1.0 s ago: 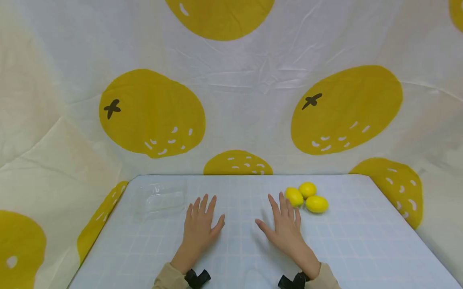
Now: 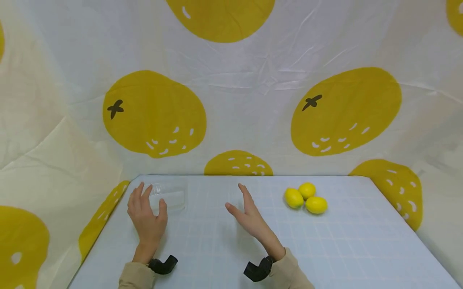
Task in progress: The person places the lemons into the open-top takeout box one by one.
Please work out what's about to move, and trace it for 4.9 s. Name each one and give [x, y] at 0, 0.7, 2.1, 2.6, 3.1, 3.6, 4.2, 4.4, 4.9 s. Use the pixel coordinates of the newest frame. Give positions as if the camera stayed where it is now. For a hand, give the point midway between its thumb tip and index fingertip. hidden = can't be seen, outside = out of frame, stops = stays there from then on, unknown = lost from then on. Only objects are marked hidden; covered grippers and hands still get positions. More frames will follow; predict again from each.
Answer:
clear plastic takeout box: [163, 197] [163, 197] [165, 198] [166, 198] [177, 201] [194, 209] [211, 216] [216, 217] [236, 218]
left hand: [152, 195] [116, 208] [129, 203] [132, 203] [145, 202] [164, 203] [183, 206] [191, 204] [218, 196]
right hand: [232, 195] [209, 195] [192, 201] [192, 205] [204, 212] [224, 222] [244, 231] [248, 232] [249, 239]

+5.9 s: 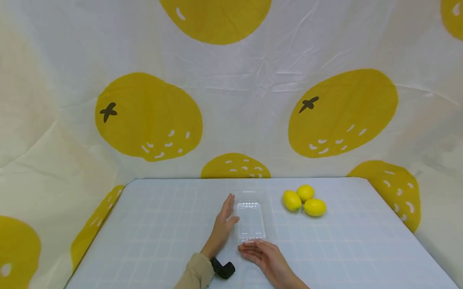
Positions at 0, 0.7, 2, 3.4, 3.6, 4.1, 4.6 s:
yellow lemon: [315, 207] [315, 207] [315, 207] [314, 206] [317, 206] [320, 199] [292, 194]
left hand: [234, 207] [234, 209] [240, 225] stops
right hand: [248, 245] [248, 250] [314, 191] [315, 203] [318, 202] [320, 195] [290, 193]

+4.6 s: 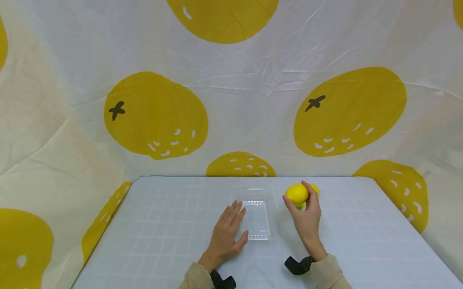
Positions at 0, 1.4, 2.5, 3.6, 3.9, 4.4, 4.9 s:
yellow lemon: [297, 193] [251, 208] stops
right hand: [295, 192] [246, 209] [249, 207] [296, 194] [295, 200] [294, 202] [291, 212]

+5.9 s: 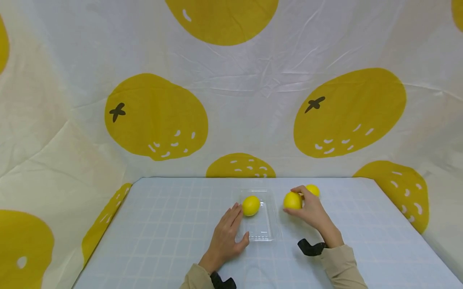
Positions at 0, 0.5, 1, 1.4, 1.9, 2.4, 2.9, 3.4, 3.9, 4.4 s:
yellow lemon: [292, 202] [283, 198] [267, 207] [263, 213] [262, 216] [262, 215] [262, 216] stops
right hand: [289, 202] [279, 199] [262, 208] [259, 215] [258, 218] [257, 217] [257, 217] [263, 206] [295, 188] [308, 190]

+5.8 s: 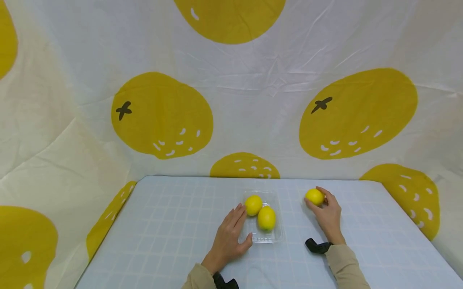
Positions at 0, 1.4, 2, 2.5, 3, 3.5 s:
yellow lemon: [314, 197] [266, 215] [256, 225] [253, 225] stops
right hand: [314, 195] [263, 216] [252, 229] stops

